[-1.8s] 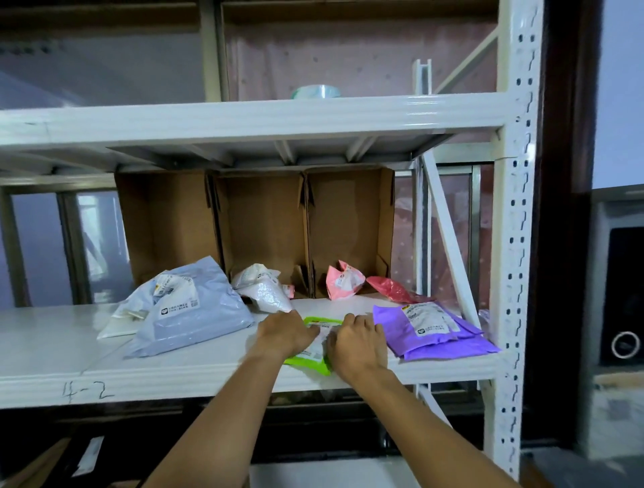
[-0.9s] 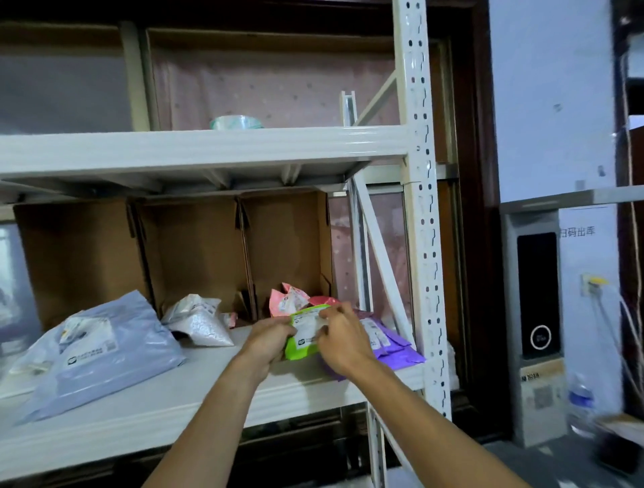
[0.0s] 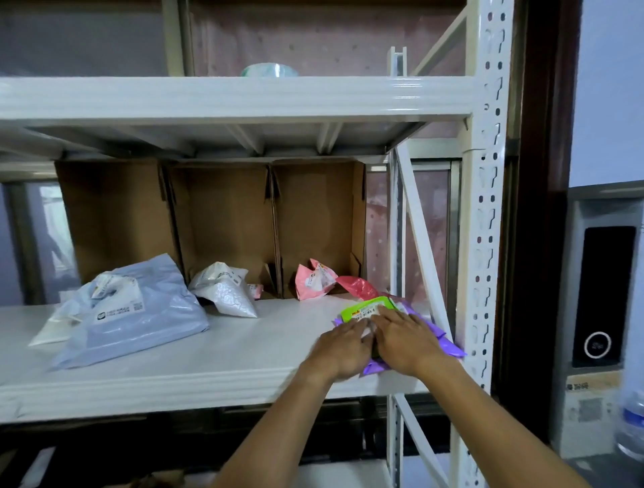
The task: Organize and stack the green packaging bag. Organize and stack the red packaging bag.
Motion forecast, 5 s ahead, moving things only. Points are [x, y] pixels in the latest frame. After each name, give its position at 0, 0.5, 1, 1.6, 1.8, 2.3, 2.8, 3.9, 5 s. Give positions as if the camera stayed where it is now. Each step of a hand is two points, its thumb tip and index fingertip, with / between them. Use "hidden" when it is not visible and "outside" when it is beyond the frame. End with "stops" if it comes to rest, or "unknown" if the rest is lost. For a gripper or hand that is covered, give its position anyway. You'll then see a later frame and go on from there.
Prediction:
green packaging bag: [368, 320] [359, 330] [363, 325] stops
red packaging bag: [358, 287] [358, 287] [346, 283] [342, 283] [339, 275] [317, 265] [272, 285] [253, 325] [263, 354]
left hand: [374, 330]/[369, 314] [351, 317]/[356, 302] [334, 282]/[334, 270] [347, 298]/[350, 282] [339, 287]/[340, 274] [295, 266]/[301, 248] [233, 298]/[238, 290] [259, 320]/[263, 318] [247, 318]/[253, 318]
right hand: [374, 335]/[369, 312] [370, 310]/[367, 298] [352, 293]/[354, 292] [340, 289]/[330, 280] [342, 283]/[340, 267] [334, 284]/[336, 250] [347, 310]/[323, 287] [279, 332]/[274, 333] [272, 348]/[271, 347]

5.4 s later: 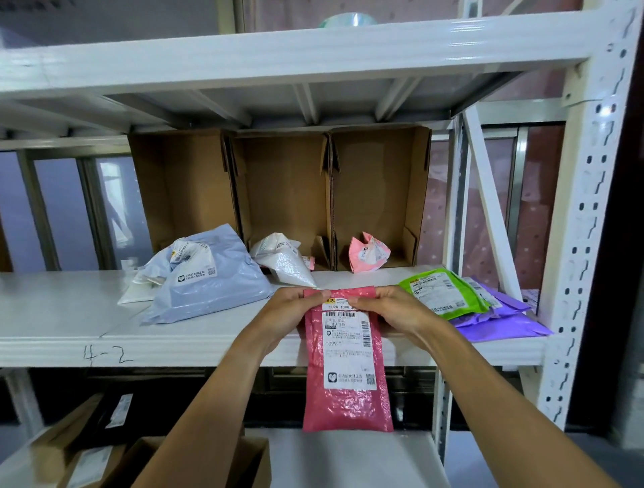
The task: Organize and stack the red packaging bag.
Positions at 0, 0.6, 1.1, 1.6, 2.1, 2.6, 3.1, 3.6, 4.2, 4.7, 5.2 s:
red packaging bag: [346, 357] [344, 318] [347, 287] [344, 302] [339, 310] [340, 319] [338, 320] [339, 317] [340, 309] [343, 307] [345, 303]
left hand: [332, 293]/[334, 303] [341, 297]/[340, 304] [334, 297]/[334, 295] [342, 301]/[336, 283] [339, 300]/[343, 307] [335, 300]/[339, 292] [335, 304]/[336, 289] [336, 308]/[336, 292] [335, 319]/[324, 305] [357, 318]/[330, 296] [360, 320]/[331, 294]
right hand: [348, 301]/[344, 304] [357, 285]/[352, 295] [352, 300]/[348, 294] [359, 308]/[367, 278] [348, 308]/[345, 308] [336, 288]/[336, 294] [330, 294]/[332, 290] [337, 299]/[335, 287] [333, 303]/[339, 288] [334, 297]/[321, 300] [322, 292]/[320, 308]

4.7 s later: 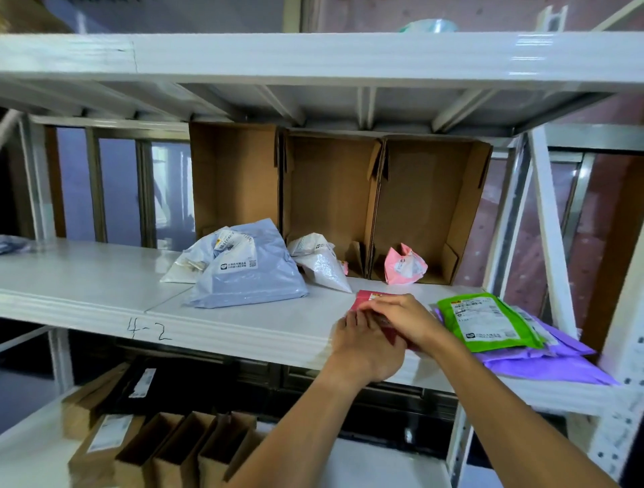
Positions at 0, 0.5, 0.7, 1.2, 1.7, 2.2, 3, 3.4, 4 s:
red packaging bag: [380, 318] [382, 314] [381, 316] [381, 321] [382, 318] [392, 320] [408, 324] [415, 324] [414, 325]
left hand: [395, 332]/[367, 305] [398, 335]/[368, 303] [400, 333]/[367, 304] [401, 333]/[365, 306] [403, 331]/[367, 310] [433, 367]/[398, 323] [429, 380]/[413, 326] [451, 364]/[425, 346] [395, 290]/[399, 284]
right hand: [371, 306]/[358, 308] [359, 299]/[353, 315] [362, 299]/[359, 294] [365, 301]/[362, 291] [369, 287]/[366, 282] [398, 320]/[403, 329] [422, 333]/[434, 342] [425, 328]/[435, 335] [398, 300]/[400, 294]

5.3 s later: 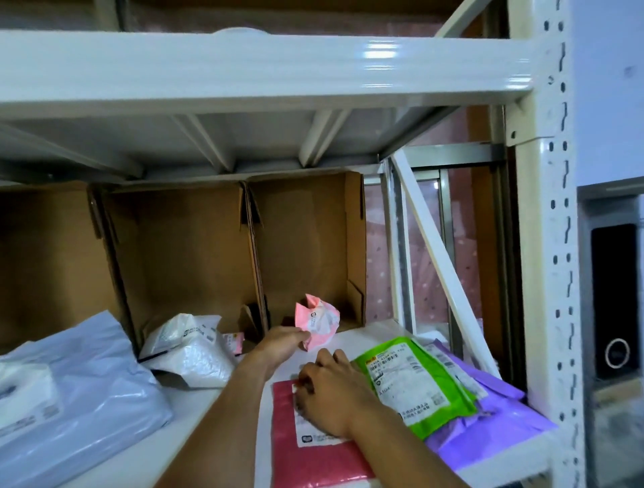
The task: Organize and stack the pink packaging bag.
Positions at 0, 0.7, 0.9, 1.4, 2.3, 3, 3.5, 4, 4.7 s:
pink packaging bag: [317, 322] [257, 366] [261, 368] [267, 429] [257, 403] [248, 442] [264, 412] [264, 431] [248, 441]
left hand: [311, 335]/[312, 337] [236, 397]/[245, 389] [222, 419]/[237, 394] [210, 461]/[218, 466] [181, 406]/[201, 426] [210, 425]/[233, 409] [226, 434]/[234, 438] [247, 439]/[251, 441] [245, 483]/[234, 457]
right hand: [299, 384]/[305, 370] [301, 374]/[309, 354] [294, 349]/[305, 356] [300, 395]/[313, 390] [318, 375]/[318, 391] [254, 402]/[251, 379] [254, 447]/[237, 430] [262, 425]/[256, 398] [253, 420]/[264, 390]

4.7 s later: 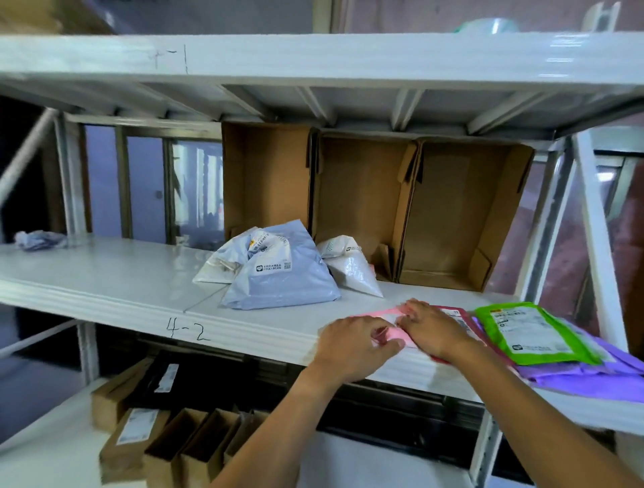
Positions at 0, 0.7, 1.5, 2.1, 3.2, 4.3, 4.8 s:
pink packaging bag: [392, 326] [405, 312] [406, 320] [406, 323] [409, 318] [406, 325] [410, 319]
left hand: [403, 339]/[388, 328] [414, 320]/[405, 333] [418, 323]/[412, 312] [423, 324]/[398, 300] [423, 318]/[382, 294] [399, 311]/[388, 322] [410, 318]/[397, 313]
right hand: [398, 315]/[402, 302] [417, 308]/[417, 321] [407, 317]/[397, 313] [416, 316]/[408, 311] [438, 315]/[421, 310] [417, 305]/[437, 311] [421, 316]/[442, 307]

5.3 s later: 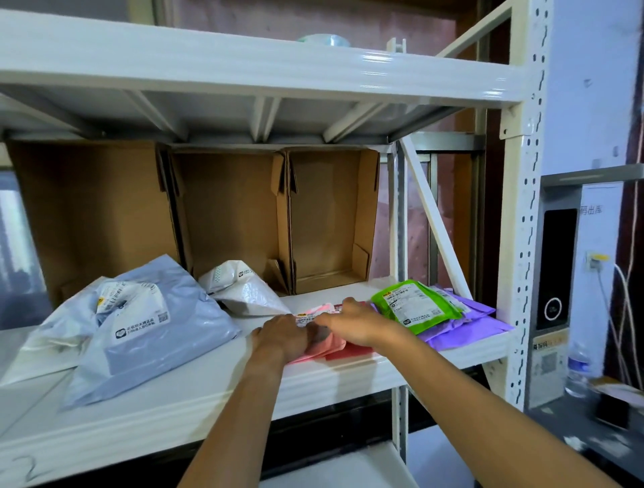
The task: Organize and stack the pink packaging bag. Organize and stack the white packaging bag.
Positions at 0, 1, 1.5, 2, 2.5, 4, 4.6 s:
pink packaging bag: [317, 333] [349, 330] [342, 324] [345, 322] [338, 329] [344, 334] [344, 334]
white packaging bag: [241, 289] [241, 289] [241, 289] [241, 289] [241, 289] [259, 287] [300, 310]
left hand: [318, 327]/[299, 335] [348, 328]/[341, 317] [344, 325]/[334, 313] [346, 336]/[342, 316] [313, 341]/[291, 328] [294, 337]/[284, 329] [282, 320]/[281, 328]
right hand: [318, 317]/[339, 313] [356, 318]/[365, 307] [347, 323]/[348, 322] [342, 329]/[335, 330] [336, 330]/[342, 328] [257, 277]/[265, 282] [301, 278]/[313, 288]

